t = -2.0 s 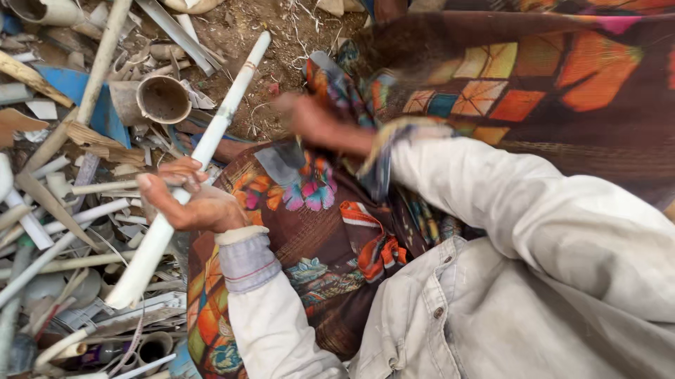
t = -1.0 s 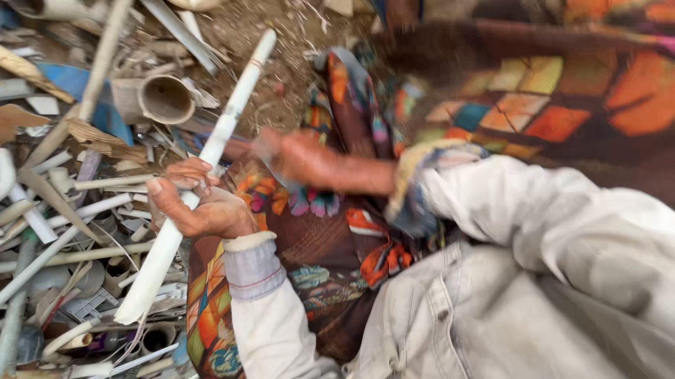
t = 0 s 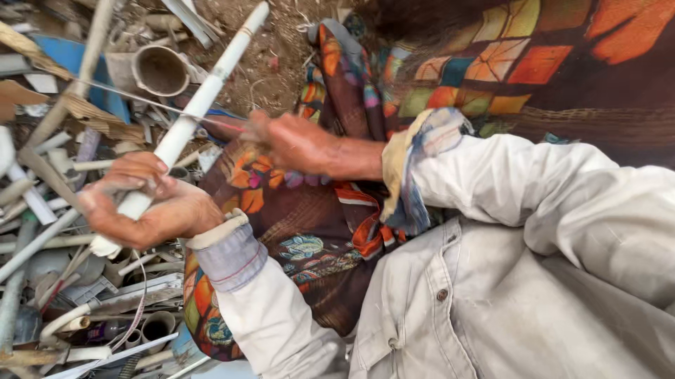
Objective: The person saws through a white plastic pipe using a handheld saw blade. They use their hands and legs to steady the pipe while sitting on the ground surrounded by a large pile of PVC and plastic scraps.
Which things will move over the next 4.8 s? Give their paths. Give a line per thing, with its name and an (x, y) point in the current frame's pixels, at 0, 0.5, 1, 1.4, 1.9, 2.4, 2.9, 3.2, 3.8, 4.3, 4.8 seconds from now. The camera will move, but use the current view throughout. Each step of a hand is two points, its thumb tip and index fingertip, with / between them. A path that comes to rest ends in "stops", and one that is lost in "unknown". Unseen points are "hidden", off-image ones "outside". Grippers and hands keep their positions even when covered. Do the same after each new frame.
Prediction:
white plastic pipe: (185, 126) (191, 131) (201, 129) (206, 117) (213, 131) (207, 126) (210, 118) (209, 122) (205, 119) (209, 113) (213, 136)
red saw blade with handle: (179, 112) (220, 88) (262, 65) (247, 58) (260, 55) (215, 54) (219, 55) (234, 56) (229, 51) (232, 46) (257, 81)
left hand: (75, 201)/(126, 187) (49, 233)/(113, 207) (91, 208)/(140, 197) (134, 192)/(171, 196) (148, 203)/(168, 202) (154, 204)/(182, 204) (137, 209)/(173, 208) (129, 208)/(168, 206) (122, 202)/(157, 200) (124, 201)/(162, 198) (145, 204)/(177, 204)
right hand: (282, 152)/(276, 136) (281, 136)/(283, 120) (287, 92)/(305, 124) (285, 86)/(307, 118) (282, 78)/(291, 105) (265, 83)/(289, 111) (270, 94)/(284, 124) (271, 87)/(271, 109) (265, 91)/(283, 122) (266, 81)/(277, 104) (269, 96)/(294, 124)

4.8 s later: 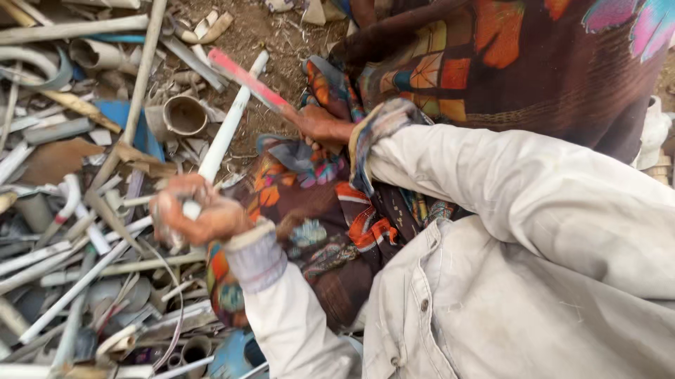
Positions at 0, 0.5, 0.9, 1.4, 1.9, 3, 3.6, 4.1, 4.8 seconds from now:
white plastic pipe: (225, 135) (225, 130) (217, 142) (217, 148) (227, 140) (227, 139) (221, 135) (231, 136) (225, 136)
red saw blade with handle: (264, 93) (230, 80) (218, 95) (270, 78) (232, 89) (225, 78) (216, 89) (277, 64) (271, 70)
left hand: (158, 196)/(187, 198) (153, 210)/(187, 209) (108, 220)/(154, 200) (61, 281)/(153, 244) (119, 272)/(82, 242) (126, 253)/(89, 227) (126, 252)/(67, 261) (137, 242)/(72, 251) (114, 247)/(64, 248)
right hand: (275, 106)/(297, 134) (283, 120)/(301, 146) (263, 126)/(294, 151) (291, 101)/(302, 118) (279, 121)/(304, 128) (290, 116)/(283, 118) (275, 128)/(297, 134) (297, 91)/(310, 109) (272, 124)/(278, 128)

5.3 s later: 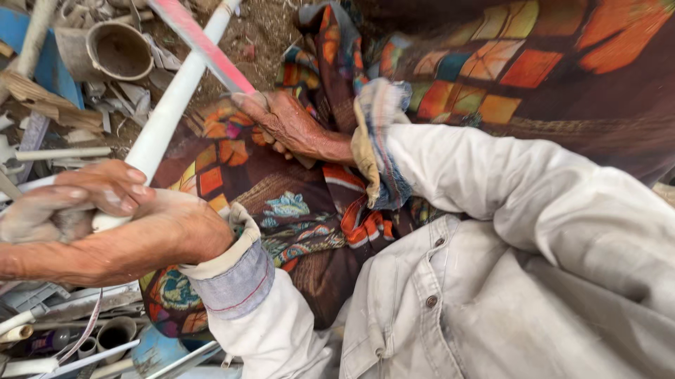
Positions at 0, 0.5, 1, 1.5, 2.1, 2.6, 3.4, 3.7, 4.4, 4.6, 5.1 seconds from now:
white plastic pipe: (171, 107) (188, 122) (156, 121) (175, 124) (168, 127) (168, 128) (159, 121) (165, 127) (172, 125) (165, 126) (172, 139)
red saw blade with handle: (216, 61) (233, 51) (199, 60) (206, 60) (205, 61) (235, 52) (212, 54) (220, 51) (224, 51) (232, 44) (220, 65)
left hand: (63, 248)/(28, 229) (32, 258)/(33, 208) outside/(70, 219) (9, 260)/(64, 236) (7, 213)/(64, 183) (35, 220)/(33, 183) (38, 215)/(34, 175) (43, 215)/(70, 174) (78, 214)/(8, 220) (70, 222)/outside (74, 239)/(22, 222)
right hand: (250, 109)/(261, 123) (252, 84)/(260, 103) (230, 96)/(235, 115) (231, 102)/(237, 117) (229, 105)/(235, 117) (256, 89)/(261, 96) (243, 92)/(248, 103) (237, 87)/(249, 100) (244, 95)/(260, 112) (248, 77)/(269, 100) (240, 104)/(264, 126)

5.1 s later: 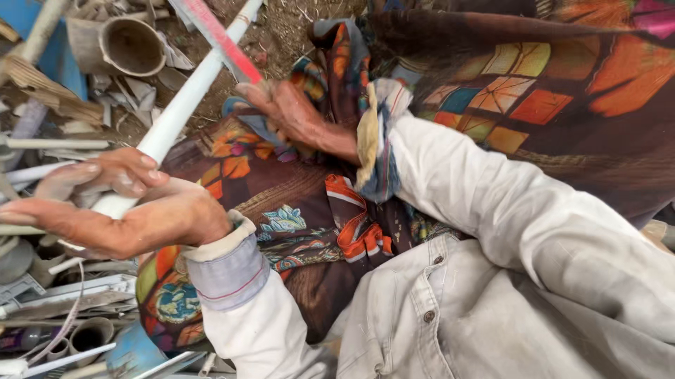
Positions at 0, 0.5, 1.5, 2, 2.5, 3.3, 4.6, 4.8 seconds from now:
white plastic pipe: (174, 118) (168, 110) (177, 108) (194, 118) (205, 118) (179, 121) (163, 105) (178, 113)
red saw blade with handle: (226, 47) (220, 47) (204, 49) (243, 45) (250, 30) (231, 42) (222, 30) (242, 31)
left hand: (57, 214)/outside (31, 215)/(57, 176) (63, 212)/(114, 182) (73, 220)/(125, 185) (161, 159)/(154, 129) (44, 198)/(93, 162) (55, 171)/(85, 129) (53, 158)/(108, 136)
right hand: (243, 90)/(264, 116) (240, 88)/(260, 112) (252, 95)/(266, 112) (257, 79)/(271, 94) (253, 59)/(269, 77) (248, 76)/(265, 93) (250, 82)/(270, 94) (252, 74)/(273, 87)

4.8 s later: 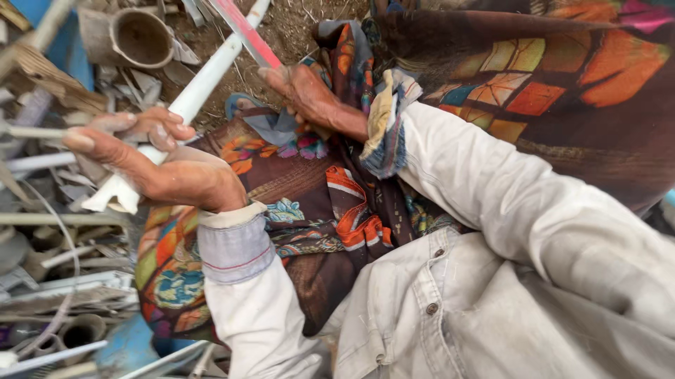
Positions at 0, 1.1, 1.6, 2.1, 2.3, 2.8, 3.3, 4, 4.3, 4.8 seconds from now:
white plastic pipe: (186, 105) (177, 107) (175, 106) (196, 223) (187, 287) (226, 255) (188, 342) (223, 373) outside outside
red saw blade with handle: (249, 37) (200, 53) (215, 50) (239, 88) (165, 177) (158, 230) (159, 226) (122, 309) (215, 277) (172, 351)
left hand: (66, 140)/(118, 125) (46, 175)/(87, 149) (34, 146)/(94, 139) (6, 374)/(104, 293) outside outside outside outside outside outside
right hand: (256, 78)/(277, 91) (245, 113)/(258, 96) (264, 118)/(278, 106) (288, 153)/(309, 135) (282, 223)/(302, 200) (281, 254)/(310, 227) (285, 259)/(308, 231) (308, 314)/(326, 276) (327, 323)/(339, 268) outside/(319, 342)

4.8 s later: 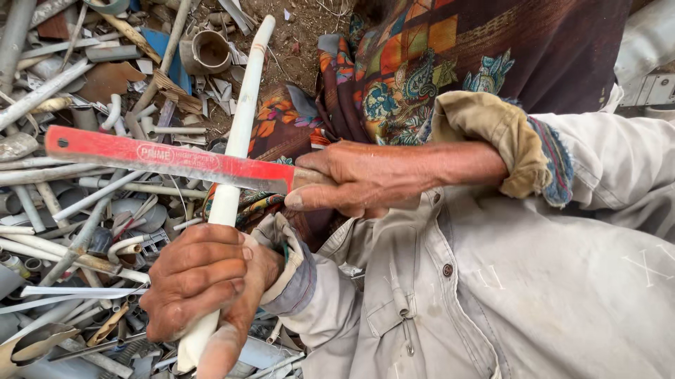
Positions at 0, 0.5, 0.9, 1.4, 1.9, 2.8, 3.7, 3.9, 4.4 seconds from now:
white plastic pipe: (230, 184) (261, 175) (246, 184) (236, 187) (226, 167) (240, 185) (331, 134) (340, 178) (301, 167)
red saw blade with handle: (200, 165) (222, 139) (211, 139) (224, 162) (180, 188) (290, 66) outside outside (278, 138)
left hand: (206, 376)/(226, 282) (268, 333)/(267, 271) outside/(177, 286) outside/(193, 318) (174, 359)/(204, 297) (164, 370)/(195, 341) (189, 313)/(175, 292) (337, 237)/(337, 195) (307, 138)/(312, 135)
right hand: (295, 205)/(309, 203) (298, 186)/(315, 198) (313, 187)/(325, 170) (325, 197)/(315, 172) (317, 226)/(299, 180) (324, 112)/(337, 97) outside (328, 47)/(315, 50) (356, 125)/(349, 107)

